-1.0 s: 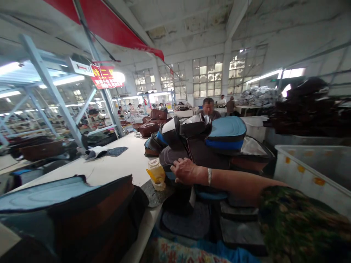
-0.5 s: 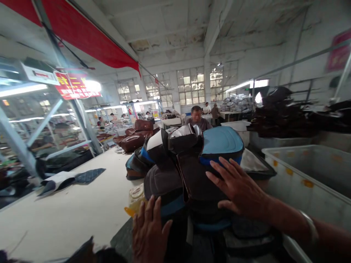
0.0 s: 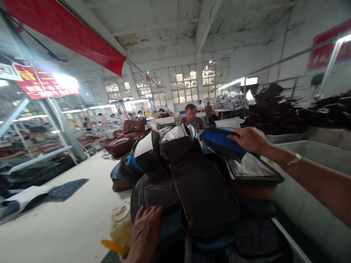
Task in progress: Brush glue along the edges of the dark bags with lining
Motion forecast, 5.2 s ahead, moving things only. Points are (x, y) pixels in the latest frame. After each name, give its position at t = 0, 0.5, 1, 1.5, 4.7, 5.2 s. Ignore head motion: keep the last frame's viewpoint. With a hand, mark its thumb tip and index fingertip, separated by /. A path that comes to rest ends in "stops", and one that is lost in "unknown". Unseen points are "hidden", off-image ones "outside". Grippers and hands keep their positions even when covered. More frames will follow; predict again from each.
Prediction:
light-blue-topped bag with royal blue stripe: (222, 143) (208, 118) (211, 135) (217, 138) stops
dark bag with light blue stripe: (156, 201) (153, 195) (152, 187) (156, 125) (175, 133) (176, 135)
left hand: (160, 218)/(163, 209) (157, 201)/(164, 196) (136, 177)/(133, 174) (146, 122)/(139, 115) unknown
right hand: (227, 136)/(232, 138) (214, 113)/(211, 114) (211, 134)/(211, 130) (188, 133)/(187, 125) (181, 111)/(185, 112) (147, 168)/(140, 158)

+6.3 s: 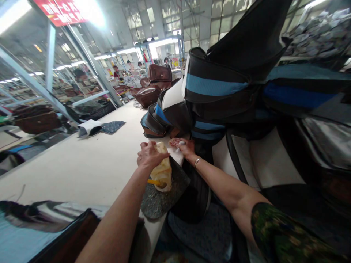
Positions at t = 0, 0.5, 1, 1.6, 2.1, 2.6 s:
small white rag: (180, 145) (172, 148) (168, 145) (170, 144) (176, 143) (186, 139)
left hand: (169, 152)/(155, 144) (168, 152)/(155, 143) (167, 151)/(153, 142) (175, 146)/(170, 141) (173, 138)/(172, 140) (180, 136)/(171, 129)
right hand: (175, 143)/(176, 141) (170, 146)/(171, 146) (167, 140)/(167, 141) (170, 146)/(173, 143) (179, 140)/(182, 139) (190, 138)/(179, 144)

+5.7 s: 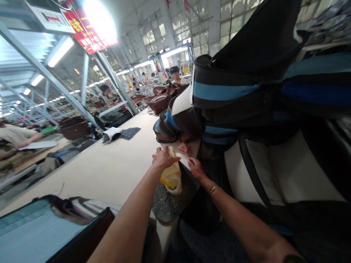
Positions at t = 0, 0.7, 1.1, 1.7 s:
left hand: (180, 157)/(167, 147) (179, 154)/(168, 145) (169, 154)/(162, 149) (174, 159)/(167, 153)
right hand: (187, 161)/(188, 161) (190, 170)/(189, 162) (190, 174)/(190, 166) (191, 172)/(192, 169)

